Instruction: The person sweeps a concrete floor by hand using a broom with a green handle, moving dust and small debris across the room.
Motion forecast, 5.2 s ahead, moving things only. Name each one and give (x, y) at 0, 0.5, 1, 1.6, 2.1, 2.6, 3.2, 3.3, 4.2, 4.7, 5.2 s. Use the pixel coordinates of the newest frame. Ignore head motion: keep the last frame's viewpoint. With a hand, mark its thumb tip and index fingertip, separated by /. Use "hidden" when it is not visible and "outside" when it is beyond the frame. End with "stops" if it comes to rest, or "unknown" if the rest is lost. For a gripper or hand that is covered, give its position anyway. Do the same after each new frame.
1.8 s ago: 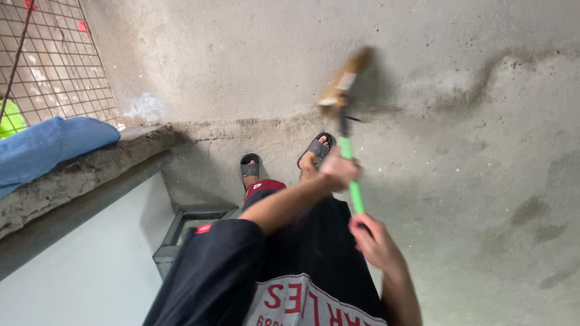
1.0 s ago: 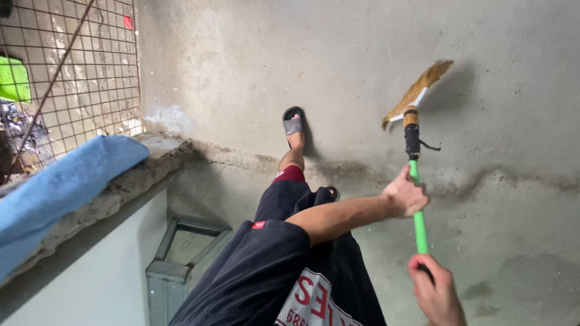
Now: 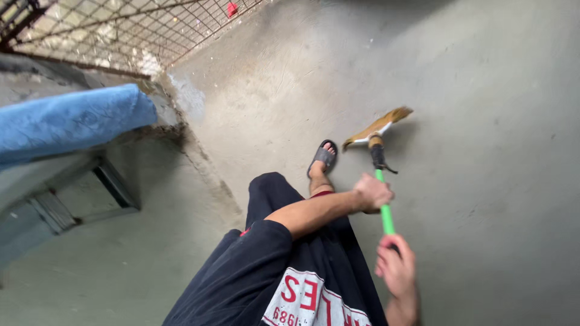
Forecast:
straw broom with green handle: (379, 169) (282, 111) (214, 132) (213, 137) (260, 106) (298, 70) (361, 196) (353, 168) (364, 197) (341, 175) (355, 211)
left hand: (379, 206)/(378, 203) (334, 120)/(323, 127) (248, 119)/(251, 128) (265, 117)/(264, 128) (305, 77)/(301, 80) (348, 34)/(343, 43) (368, 159)/(371, 159) (371, 130)/(371, 132) (385, 147)/(377, 153) (362, 125)/(354, 133) (383, 160)/(377, 168)
right hand: (382, 251)/(381, 248) (380, 146)/(380, 151) (240, 121)/(246, 124) (281, 106)/(283, 105) (305, 56)/(310, 58) (410, 12)/(410, 16) (381, 153)/(381, 154) (381, 119)/(378, 119) (428, 135)/(427, 137) (386, 137)/(384, 133) (445, 183)/(444, 181)

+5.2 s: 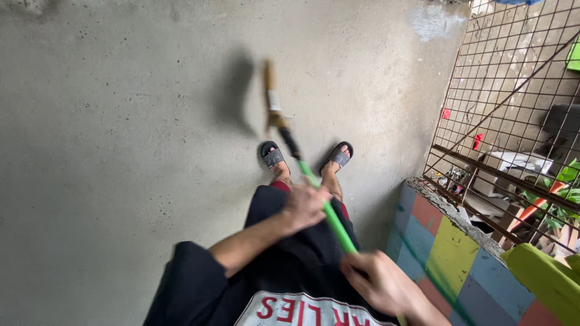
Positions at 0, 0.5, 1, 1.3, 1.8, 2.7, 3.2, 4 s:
straw broom with green handle: (300, 160) (342, 132) (456, 146) (324, 99) (330, 44) (309, 95) (300, 76) outside
left hand: (328, 204)/(321, 195) (364, 162)/(357, 164) (453, 190)/(441, 188) (341, 150)/(339, 144) (341, 94)/(340, 85) (339, 135)/(332, 131) (331, 102)/(327, 99) outside
right hand: (352, 275)/(350, 274) (403, 202)/(401, 203) (482, 245)/(475, 243) (387, 189)/(390, 198) (378, 100)/(371, 111) (379, 162)/(386, 172) (325, 117)/(328, 125) outside

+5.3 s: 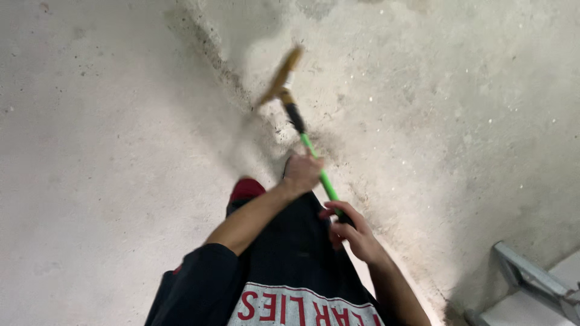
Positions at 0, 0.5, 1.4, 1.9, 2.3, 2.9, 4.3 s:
straw broom with green handle: (303, 134) (151, 12) outside outside outside outside outside
left hand: (319, 170)/(317, 168) (198, 53)/(195, 53) outside outside outside outside outside
right hand: (335, 226)/(326, 206) (199, 53)/(196, 60) outside outside outside outside outside

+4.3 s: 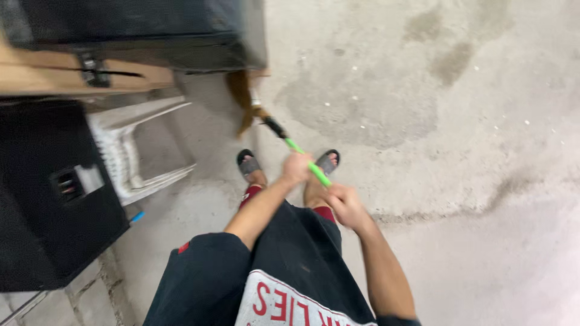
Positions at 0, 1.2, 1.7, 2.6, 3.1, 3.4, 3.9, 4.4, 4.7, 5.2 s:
straw broom with green handle: (286, 139) (477, 111) (429, 59) (574, 202) (442, 198) (534, 206) outside (563, 122) outside outside
left hand: (318, 171)/(307, 168) (459, 159)/(452, 156) (407, 119)/(401, 115) (551, 239)/(541, 235) (434, 210)/(423, 208) (524, 229)/(521, 226) outside (529, 153)/(528, 147) outside outside
right hand: (328, 197)/(328, 200) (489, 170)/(492, 181) (474, 145)/(486, 160) outside (492, 254)/(494, 258) outside outside outside outside outside

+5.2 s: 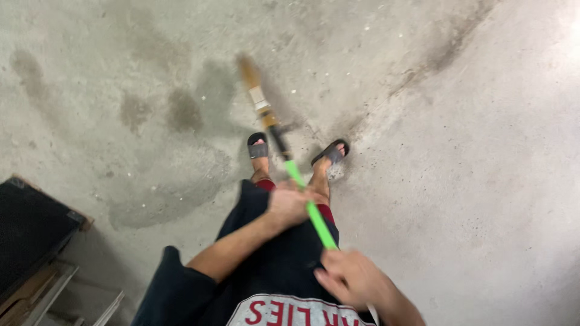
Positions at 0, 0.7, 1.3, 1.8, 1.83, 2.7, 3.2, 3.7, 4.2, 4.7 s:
straw broom with green handle: (288, 160) (479, 85) (372, 49) (565, 1) outside outside outside outside outside outside
left hand: (313, 201)/(307, 197) (474, 124)/(461, 128) (368, 91)/(362, 91) (536, 62)/(518, 68) (541, 63)/(523, 68) outside outside (572, 110)/(561, 111) outside outside
right hand: (320, 278)/(340, 283) (487, 174)/(500, 185) (438, 99)/(445, 109) outside outside outside outside outside outside outside

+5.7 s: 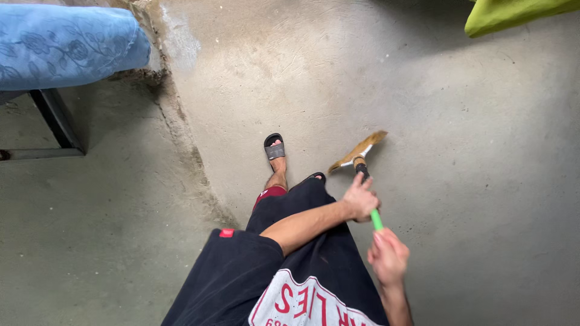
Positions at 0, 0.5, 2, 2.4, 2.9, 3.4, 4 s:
straw broom with green handle: (365, 179) (287, 91) (263, 149) (290, 27) (261, 172) (315, 14) (359, 261)
left hand: (375, 216)/(372, 207) (309, 121)/(305, 116) (296, 132)/(292, 139) (332, 44)/(327, 46) (294, 141)/(293, 151) outside (378, 221)/(378, 225)
right hand: (379, 236)/(373, 239) (319, 151)/(320, 162) (310, 152)/(317, 148) (333, 118)/(345, 112) (317, 141)/(327, 136) (386, 65)/(396, 56) (417, 237)/(421, 227)

